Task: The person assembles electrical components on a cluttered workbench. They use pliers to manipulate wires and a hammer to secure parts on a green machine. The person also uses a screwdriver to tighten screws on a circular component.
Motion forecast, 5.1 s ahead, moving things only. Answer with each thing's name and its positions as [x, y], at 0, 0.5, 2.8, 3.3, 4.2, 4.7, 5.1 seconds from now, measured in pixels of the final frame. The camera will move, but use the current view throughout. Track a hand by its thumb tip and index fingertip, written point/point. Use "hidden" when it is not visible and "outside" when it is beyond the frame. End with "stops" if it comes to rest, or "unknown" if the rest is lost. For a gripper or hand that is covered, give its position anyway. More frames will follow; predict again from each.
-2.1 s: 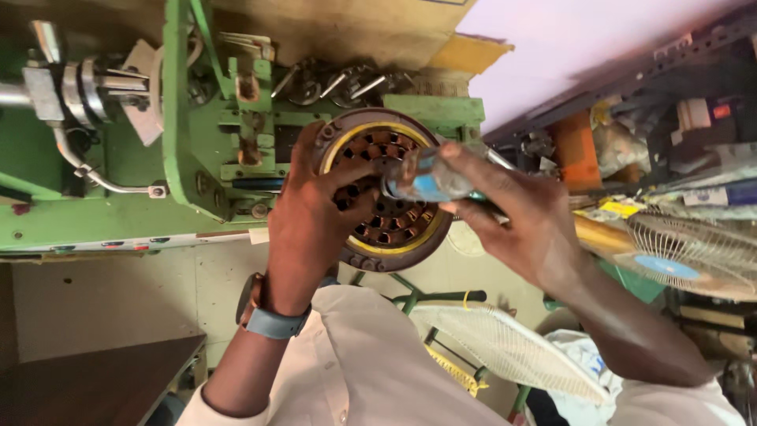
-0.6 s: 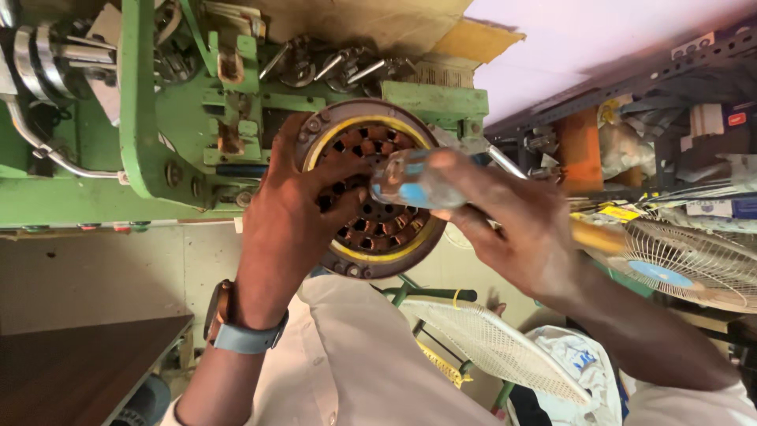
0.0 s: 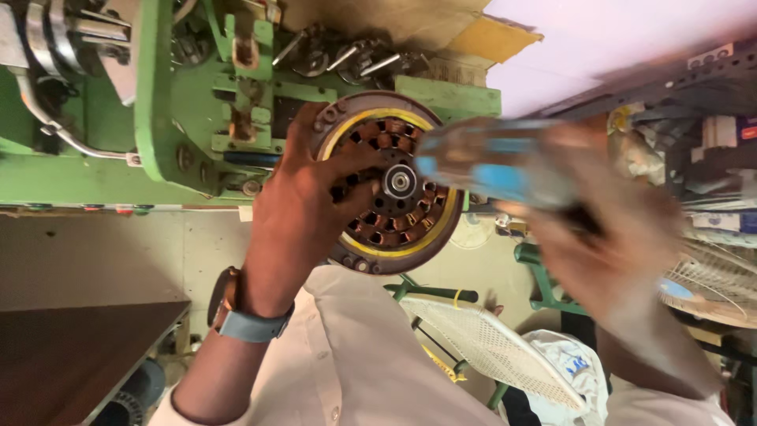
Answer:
blue-headed hammer with wooden handle: [544, 183] [481, 199] hidden [462, 280] stops
round fan motor body with copper windings and shaft: [386, 182] [377, 182] hidden [404, 145] [404, 145] hidden hidden
reddish-brown domed motor cover: hidden hidden hidden hidden [436, 145] [403, 149] [389, 153]
left hand: [372, 192]/[379, 154] [367, 193]/[374, 153] outside outside [372, 244]/[354, 233] [381, 241]/[372, 235] [373, 237]/[360, 228]
right hand: [543, 198]/[550, 152] [468, 204]/[475, 153] unknown

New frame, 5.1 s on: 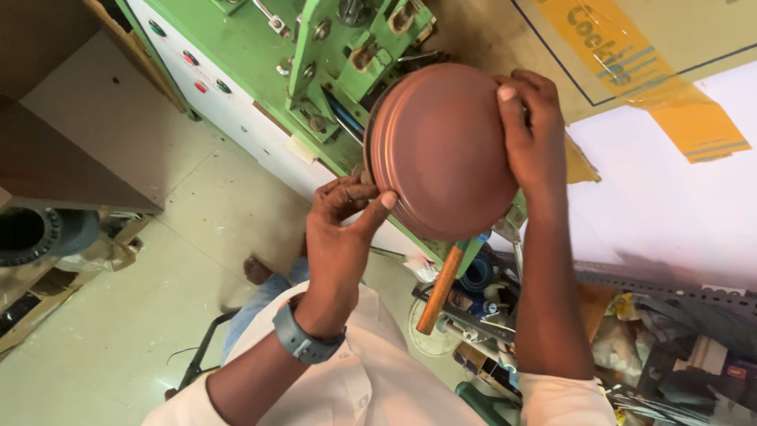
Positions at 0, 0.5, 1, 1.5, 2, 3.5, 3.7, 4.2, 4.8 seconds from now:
blue-headed hammer with wooden handle: [447, 275] [447, 275] [447, 275] [447, 275] [447, 275] [564, 191] [547, 174] [539, 164] [574, 159]
reddish-brown domed motor cover: [447, 151] [442, 148] [434, 143] [441, 147] [462, 145] [431, 151] stops
left hand: [393, 198]/[384, 192] [391, 195]/[387, 191] [366, 148]/[363, 146] [373, 124]/[370, 129] [400, 116]/[391, 126] [356, 130]/[354, 138] [364, 129]/[361, 140] [368, 126]/[348, 124] [362, 126]/[311, 87]
right hand: [503, 91]/[503, 78] [456, 100]/[451, 67] [456, 120]/[460, 71] [457, 135]/[462, 88] [474, 118]/[479, 76] [514, 188]/[612, 137] [500, 165]/[586, 104] [492, 164]/[557, 91] [523, 152]/[611, 86]

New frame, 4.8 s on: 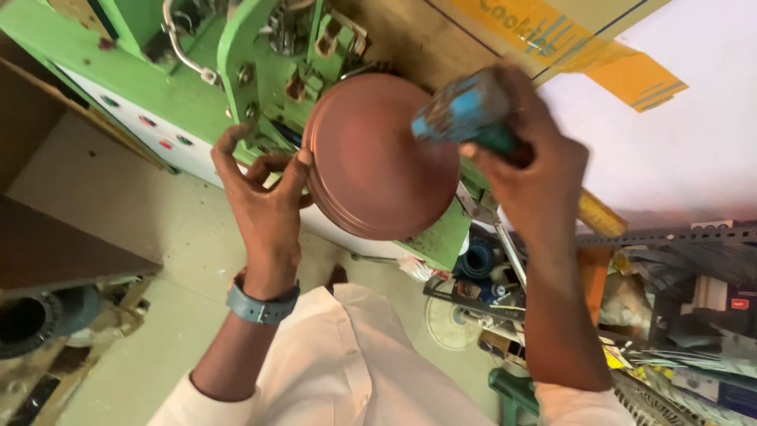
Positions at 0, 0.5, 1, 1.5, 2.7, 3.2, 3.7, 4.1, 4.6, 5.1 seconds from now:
blue-headed hammer with wooden handle: [503, 142] [523, 112] [503, 128] [469, 150] [471, 262] [440, 228] [451, 246] stops
round fan motor body with copper windings and shaft: hidden hidden hidden hidden hidden hidden hidden hidden [334, 258] outside
reddish-brown domed motor cover: [381, 156] [383, 155] [382, 157] [380, 158] [375, 161] [375, 161] [362, 172] [400, 154] hidden hidden
left hand: [307, 154]/[252, 128] [309, 153]/[258, 138] [306, 151]/[261, 147] [304, 154]/[260, 155] [284, 165]/[276, 141] [322, 220]/[305, 168] [331, 211]/[316, 179] [337, 237]/[338, 196] [317, 402]/[314, 398] outside
right hand: [462, 143]/[521, 67] [482, 138]/[574, 71] [461, 154]/[543, 83] [469, 161]/[517, 106] [463, 278]/[482, 241] [432, 240]/[454, 214] [431, 232]/[441, 225] [439, 236]/[440, 230] [309, 179]/[301, 147] [7, 336]/outside

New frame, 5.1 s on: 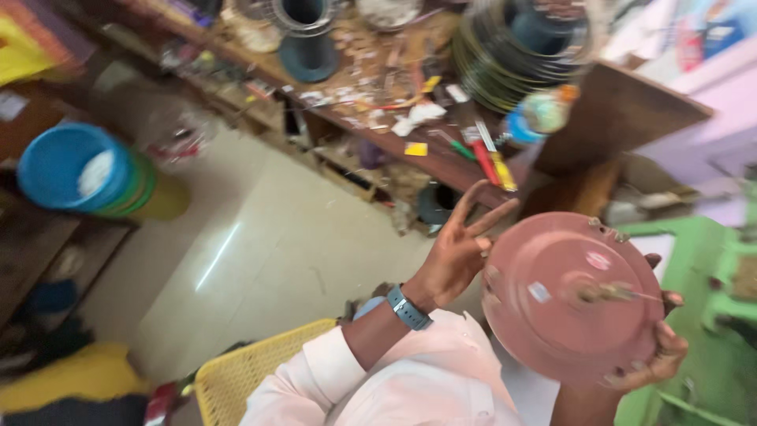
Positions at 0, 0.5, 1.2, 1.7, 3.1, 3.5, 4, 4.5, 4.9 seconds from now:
round fan motor body with copper windings and shaft: [572, 297] [409, 131] [332, 42] [383, 53] [289, 8] [292, 8] [297, 24] [301, 25] [307, 30]
green-handled screwdriver: [458, 147] [458, 147] [458, 147] [458, 147] [458, 147] [457, 161] [412, 25] [337, 17] [325, 32]
left hand: [483, 240]/[496, 200] [356, 109]/[326, 75] [285, 11]/outside [340, 18]/outside [280, 22]/outside [293, 25]/outside [313, 35]/outside [321, 28]/outside [323, 22]/outside
right hand: [630, 337]/[674, 305] [463, 107]/[454, 91] [372, 24]/[376, 28] [442, 43]/[427, 49] [445, 181]/[446, 183] [461, 182]/[474, 169] [404, 58]/[449, 41] [341, 56]/[344, 21] [335, 67]/[337, 60]

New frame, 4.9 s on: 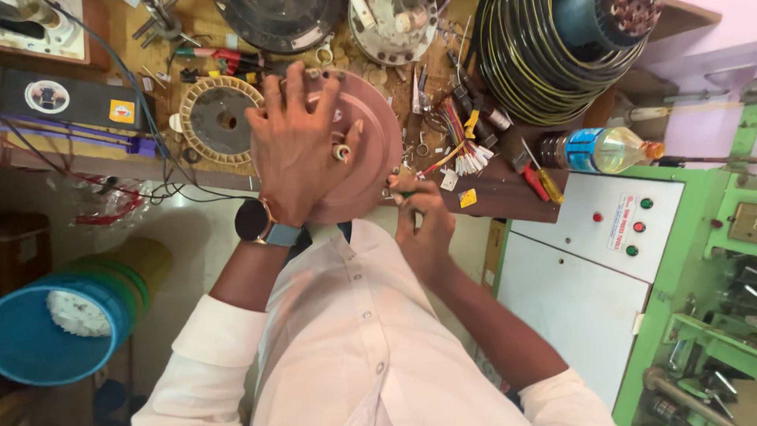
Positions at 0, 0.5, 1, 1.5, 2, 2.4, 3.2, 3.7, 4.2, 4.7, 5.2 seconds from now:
round fan motor body with copper windings and shaft: [335, 147] [337, 147] [341, 149] [339, 146] [343, 146] [340, 144] [337, 137] [328, 145] [319, 146] [329, 143] [328, 148]
green-handled screwdriver: [403, 194] [416, 188] [418, 193] [412, 181] [414, 186] [415, 187] [461, 177] [474, 187] [448, 169] [372, 145] [428, 143]
left hand: [352, 127]/[330, 76] [371, 146]/[366, 73] [363, 131]/[349, 72] [365, 161]/[378, 88] [374, 155]/[369, 78] [366, 150]/[368, 78] [364, 133]/[352, 66] [318, 154]/[340, 130] [301, 170]/[279, 157] [300, 182]/[309, 151] [197, 246]/[201, 238]
right hand: [397, 193]/[410, 199] [404, 187]/[425, 173] [409, 177]/[429, 181] [405, 174]/[427, 165] [413, 170]/[428, 176] [399, 170]/[413, 162] [441, 161]/[462, 158] [470, 178]/[483, 159] [432, 155]/[427, 163] [362, 151]/[365, 134] [409, 140]/[413, 130]

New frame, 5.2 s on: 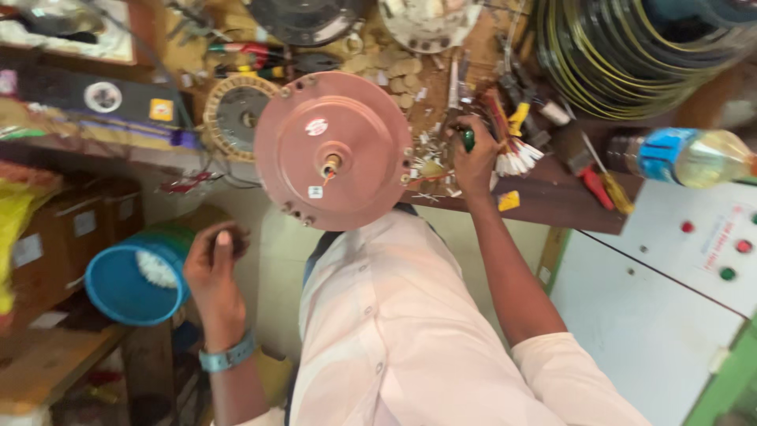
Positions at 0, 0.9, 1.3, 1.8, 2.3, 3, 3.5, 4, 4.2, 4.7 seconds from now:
green-handled screwdriver: [466, 138] [482, 173] [422, 267] [429, 250] [425, 227] [410, 245] [372, 209] [342, 212] [345, 210] [438, 226]
left hand: [225, 235]/[231, 227] [312, 294]/[312, 267] [386, 293]/[380, 275] [372, 251]/[373, 238] [371, 231]/[370, 219] [357, 245]/[356, 232] [182, 233]/[186, 200] [159, 253]/[227, 236] [228, 238]/[257, 222] [325, 215]/[322, 195]
right hand: [448, 132]/[453, 121] [454, 169]/[455, 169] [393, 281]/[393, 266] [397, 265]/[393, 244] [412, 247]/[396, 234] [374, 257]/[375, 240] [352, 205]/[354, 195] [341, 211]/[329, 197] [341, 209]/[334, 187] [429, 213]/[432, 200]

